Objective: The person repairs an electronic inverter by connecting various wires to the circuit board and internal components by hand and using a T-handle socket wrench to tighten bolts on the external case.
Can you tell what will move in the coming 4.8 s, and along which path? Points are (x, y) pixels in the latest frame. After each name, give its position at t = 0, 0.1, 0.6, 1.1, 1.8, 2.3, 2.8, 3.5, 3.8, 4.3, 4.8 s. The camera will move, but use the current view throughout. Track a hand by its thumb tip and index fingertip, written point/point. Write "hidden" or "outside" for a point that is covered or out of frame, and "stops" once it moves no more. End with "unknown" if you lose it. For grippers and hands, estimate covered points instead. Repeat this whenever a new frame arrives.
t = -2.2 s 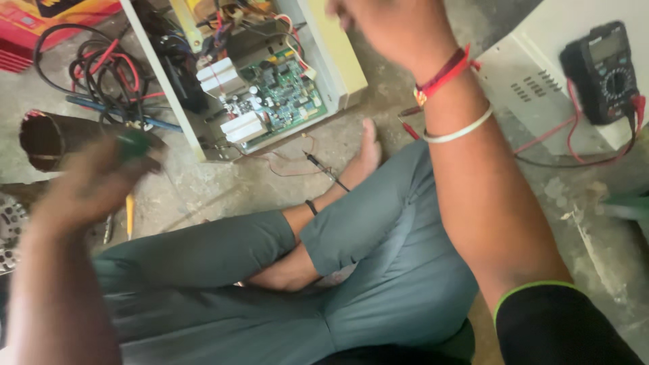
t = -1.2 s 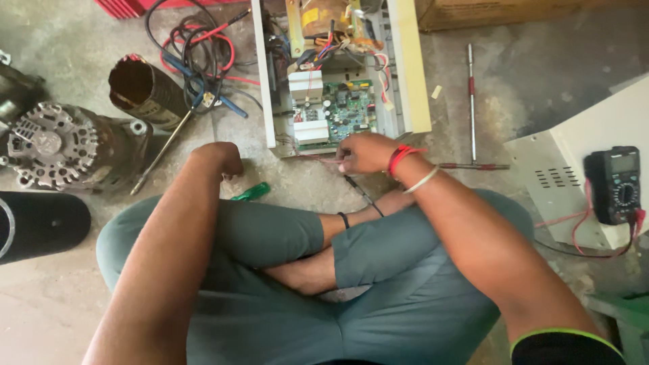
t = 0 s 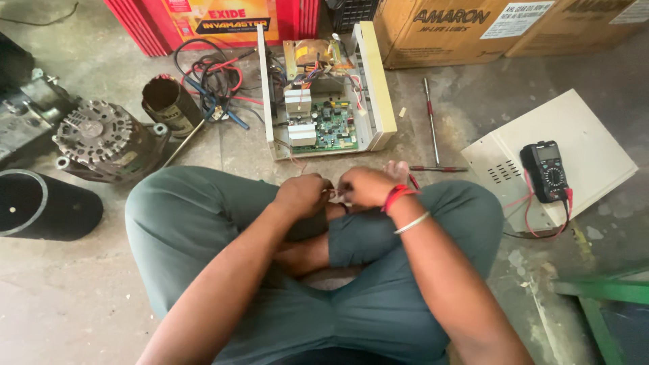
thin brown wires with small white plugs: (334, 191) (344, 189) (356, 174) (359, 181) (358, 172) (363, 171) (354, 170) (346, 178) (346, 181) (347, 182) (352, 186)
left hand: (332, 196)/(332, 188) (339, 191)/(338, 189) (349, 178)/(354, 178) (358, 193)/(358, 190) (364, 185)/(360, 181) (357, 186)/(358, 181) (365, 205)/(366, 205) (369, 217)/(369, 216) (369, 218)/(368, 217) (372, 220)/(371, 218) (366, 213)/(365, 209)
right hand: (345, 200)/(342, 193) (356, 193)/(350, 185) (385, 185)/(383, 176) (370, 188)/(368, 182) (370, 172)/(369, 163) (377, 169)/(379, 159) (369, 154)/(365, 145) (367, 157)/(365, 151) (367, 160)/(364, 154) (370, 165)/(362, 154) (375, 169)/(366, 157)

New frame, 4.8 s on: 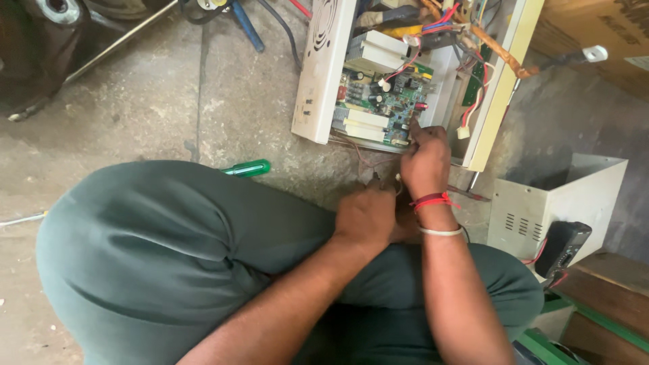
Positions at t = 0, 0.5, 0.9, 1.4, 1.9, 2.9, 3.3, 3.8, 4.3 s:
left hand: (389, 212)/(387, 201) (389, 182)/(391, 171) (394, 179)/(393, 170) (405, 207)/(397, 192) (394, 227)/(386, 211) (392, 228)/(385, 210) (390, 226)/(384, 209) (394, 219)/(388, 204) (396, 225)/(386, 204)
right hand: (417, 145)/(412, 120) (414, 165)/(414, 154) (396, 160)/(395, 154) (405, 140)/(400, 134) (394, 141)/(392, 136) (388, 140)/(391, 135) (387, 138)/(388, 134) (403, 141)/(406, 137) (396, 135)/(394, 131)

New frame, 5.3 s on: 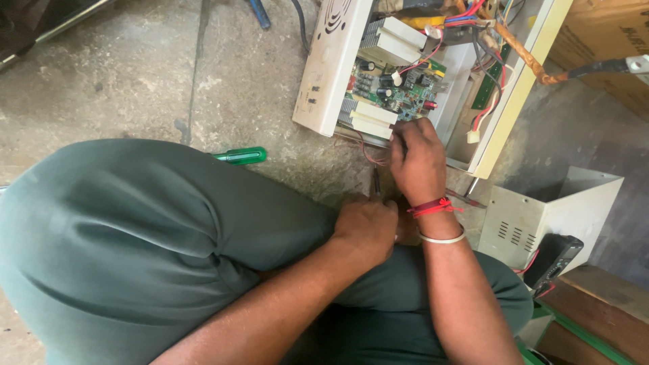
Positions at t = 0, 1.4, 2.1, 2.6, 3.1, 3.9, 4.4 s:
thin brown wires with small white plugs: (373, 154) (389, 149) (396, 137) (401, 141) (378, 134) (362, 130) (356, 113)
left hand: (388, 236)/(384, 218) (376, 148)/(375, 131) (369, 167)/(400, 134) (378, 170)/(391, 138) (354, 132)/(343, 109) (346, 104)/(351, 101) (314, 83)/(312, 79)
right hand: (396, 136)/(397, 131) (418, 173)/(414, 161) (423, 147)/(421, 140) (424, 157)/(422, 151) (415, 152)/(414, 145) (389, 153)/(388, 145) (407, 147)/(415, 132)

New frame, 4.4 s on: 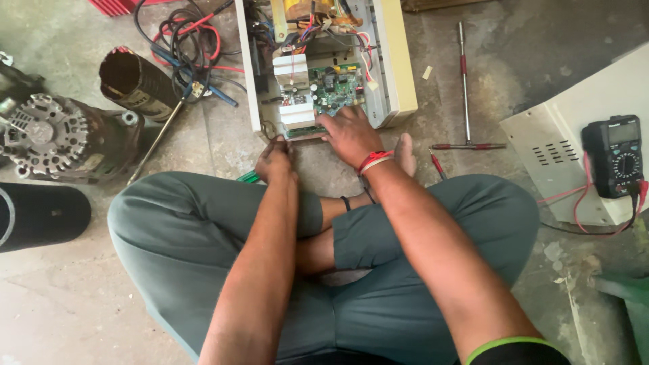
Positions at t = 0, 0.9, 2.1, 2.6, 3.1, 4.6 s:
thin brown wires with small white plugs: (300, 139) (307, 145) (326, 140) (332, 138) (333, 139) (332, 147)
red and white wires with white connector: (369, 74) (369, 74) (369, 74) (369, 74) (369, 74) (369, 91)
left hand: (281, 139)/(281, 138) (288, 136)/(297, 150) (339, 165)/(338, 138) (340, 164)/(338, 136) (344, 164)/(337, 138) (338, 199)/(333, 191)
right hand: (324, 137)/(322, 125) (337, 137)/(335, 138) (370, 155)/(347, 134) (374, 152)/(356, 127) (374, 152)/(363, 129) (370, 93)/(368, 82)

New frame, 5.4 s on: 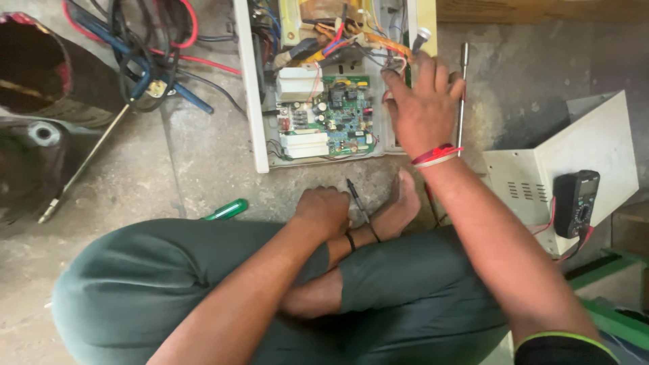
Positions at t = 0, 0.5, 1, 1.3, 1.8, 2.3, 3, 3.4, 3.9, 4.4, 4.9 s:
red and white wires with white connector: (393, 73) (376, 77) (368, 78) (368, 79) (366, 81) (362, 83) (359, 83) (359, 85) (362, 90) (361, 85) (363, 81)
left hand: (347, 223)/(340, 208) (348, 220)/(341, 205) (350, 219)/(340, 204) (350, 218)/(343, 202) (349, 220)/(340, 202) (348, 219)/(339, 203) (343, 217)/(340, 206) (344, 216)/(339, 204) (343, 219)/(335, 206) (337, 214)/(336, 205) (344, 213)/(339, 203)
right hand: (390, 104)/(387, 79) (382, 81)/(381, 74) (380, 80)/(376, 76) (381, 82)/(379, 76) (376, 83)/(373, 77) (374, 85)/(363, 82) (369, 88)/(358, 82) (367, 87)/(359, 77) (371, 105)/(365, 92) (358, 88)/(355, 83) (363, 91)/(355, 80)

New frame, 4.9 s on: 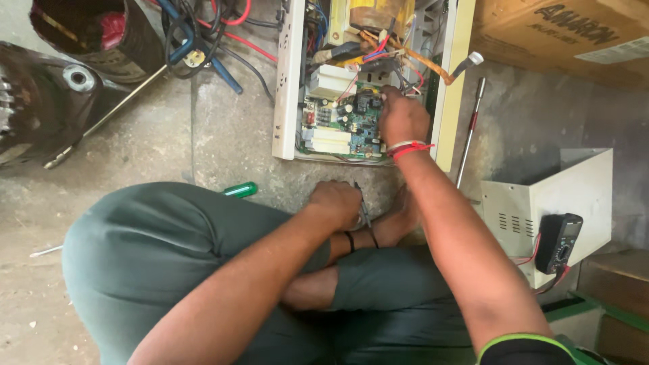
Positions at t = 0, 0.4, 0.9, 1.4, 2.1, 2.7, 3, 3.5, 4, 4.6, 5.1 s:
multicolored wire bundle with cream connectors: (365, 58) (365, 58) (365, 58) (365, 58) (359, 52) (307, 29) (300, 27) (305, 37) (341, 47) (360, 60) (314, 27)
left hand: (352, 214)/(347, 204) (358, 203)/(354, 198) (359, 121)/(356, 90) (383, 162)/(386, 129) (376, 68)/(360, 47) (320, 24)/(316, 5) (305, 22)/(309, 0) (308, 35)/(301, 6) (333, 67)/(328, 41) (350, 91)/(369, 81) (322, 25)/outside
right hand: (389, 101)/(383, 89) (394, 155)/(398, 122) (406, 165)/(406, 139) (398, 140)/(395, 121) (358, 143)/(350, 123) (352, 151)/(356, 108) (359, 151)/(360, 107) (364, 147)/(372, 108) (360, 155)/(365, 122) (366, 151)/(370, 124) (365, 189)/(364, 162)

